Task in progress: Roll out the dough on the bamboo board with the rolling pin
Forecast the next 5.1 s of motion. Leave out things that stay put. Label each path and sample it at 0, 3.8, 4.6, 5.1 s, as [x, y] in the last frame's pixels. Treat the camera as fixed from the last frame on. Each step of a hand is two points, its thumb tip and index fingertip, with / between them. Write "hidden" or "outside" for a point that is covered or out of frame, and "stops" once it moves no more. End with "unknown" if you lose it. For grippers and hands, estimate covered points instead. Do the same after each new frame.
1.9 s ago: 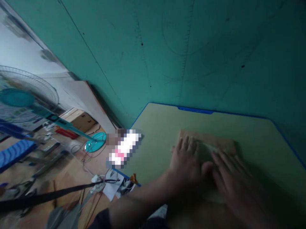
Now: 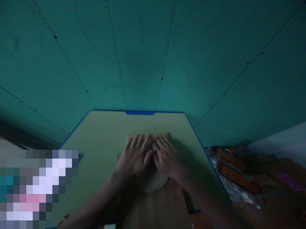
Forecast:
wooden rolling pin: [146, 156] [147, 173] [154, 164] [152, 167]
right hand: [153, 152]/[150, 142] [154, 182]/[151, 166] [145, 143]/[141, 136] [141, 144]/[137, 138]

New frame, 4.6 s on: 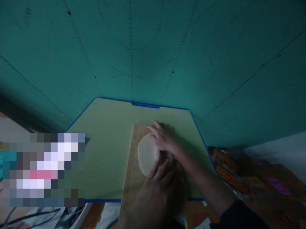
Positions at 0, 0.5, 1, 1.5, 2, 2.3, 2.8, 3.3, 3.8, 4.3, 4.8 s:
wooden rolling pin: [157, 154] [155, 156] [150, 159] [166, 157] [150, 159] [165, 155] [145, 166] [159, 152] [156, 160] [144, 163] [148, 155]
left hand: [171, 193]/[181, 171] [180, 197]/[181, 178] [162, 192]/[172, 176] [197, 196]/[190, 183] [173, 207]/[170, 186] [201, 191]/[192, 177] [165, 208]/[167, 183] [192, 190]/[186, 174] outside/[185, 208] [148, 219]/[162, 212] [136, 199]/[147, 196]
right hand: [150, 134]/[146, 127] [146, 135]/[141, 129] [135, 135]/[132, 126] [159, 133]/[153, 126] [135, 138]/[130, 136] [161, 134]/[155, 125] [125, 145]/[120, 139] [151, 138]/[149, 128] [137, 148]/[130, 136] [132, 167]/[127, 147] [144, 162]/[143, 143]

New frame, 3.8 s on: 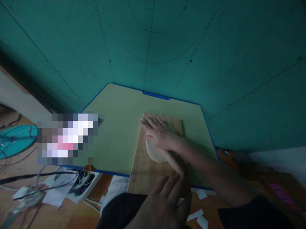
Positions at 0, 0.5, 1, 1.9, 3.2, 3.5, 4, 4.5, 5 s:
wooden rolling pin: [164, 148] [152, 148] [157, 142] [160, 134] [167, 140] stops
left hand: [193, 221]/[189, 191] [157, 192]/[170, 189] [146, 176]/[156, 174] [148, 132]/[147, 138] [165, 194]/[161, 199] [160, 202]/[161, 213] [168, 220]/[156, 226] [177, 216]/[156, 223] [177, 211]/[157, 218]
right hand: [146, 134]/[140, 122] [141, 150]/[138, 131] [152, 147]/[152, 130] [156, 146]/[158, 129] [165, 192]/[170, 190] [162, 203]/[168, 201] [161, 215]/[164, 217] [161, 212]/[172, 216] [166, 214]/[171, 214]

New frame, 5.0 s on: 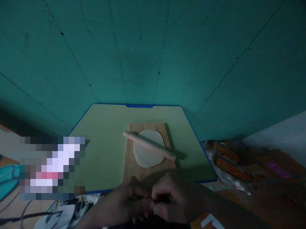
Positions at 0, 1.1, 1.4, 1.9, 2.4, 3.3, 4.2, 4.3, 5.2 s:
wooden rolling pin: [149, 145] [149, 146] [151, 144] [146, 147] [156, 142] [160, 143] [163, 144] [165, 143] [165, 146]
left hand: [160, 208]/[147, 223] [133, 141]/[139, 141] [143, 129]/[144, 126] [139, 134]/[142, 129] [149, 124]/[149, 118] [160, 120]/[157, 120] [168, 128]/[164, 125] [172, 126]/[167, 123] [171, 134]/[167, 132]
right hand: [153, 215]/[160, 215] [165, 150]/[163, 152] [167, 144]/[165, 138] [154, 156]/[155, 141] [166, 137]/[168, 130] [168, 142]/[167, 133] [170, 153]/[167, 142] [171, 153]/[170, 141] [169, 158]/[166, 144]

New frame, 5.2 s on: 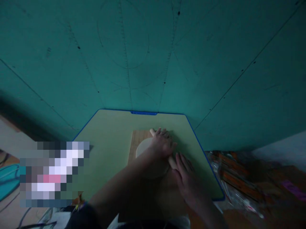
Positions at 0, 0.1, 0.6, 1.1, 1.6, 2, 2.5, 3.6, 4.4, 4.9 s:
wooden rolling pin: [168, 156] [168, 155] [153, 159] [153, 161] [152, 147] [153, 164] [143, 156] [141, 174] [138, 179] [139, 179]
left hand: [174, 143]/[170, 141] [173, 143]/[170, 141] [153, 154]/[154, 142] [152, 160]/[154, 153] [148, 145]/[144, 135] [141, 195]/[152, 176] [126, 182]/[139, 163] outside/[147, 208] outside/[136, 214] [122, 226]/[132, 199]
right hand: [172, 170]/[169, 154] [171, 173]/[169, 155] [159, 182]/[152, 162] [171, 180]/[162, 163] [163, 134]/[164, 131] [169, 150]/[166, 140] [139, 130]/[137, 124] [136, 153]/[131, 143] [130, 155]/[126, 147] [138, 161]/[136, 148]

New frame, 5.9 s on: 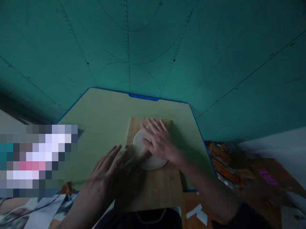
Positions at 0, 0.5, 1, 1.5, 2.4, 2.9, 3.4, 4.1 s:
wooden rolling pin: [137, 159] [139, 152] [153, 131] [145, 150] [161, 140] [157, 143] [151, 151] [149, 148]
left hand: [123, 171]/[128, 152] [132, 162]/[131, 144] [152, 117]/[149, 109] [135, 151]/[138, 136] [163, 127]/[160, 119] [150, 133]/[151, 125] [141, 146]/[142, 134] [140, 141]/[143, 131]
right hand: [139, 140]/[140, 125] [150, 156]/[150, 138] [163, 127]/[164, 120] [153, 177]/[153, 153] [167, 152]/[167, 134] [165, 142]/[168, 130] [158, 164]/[160, 144] [155, 160]/[156, 142]

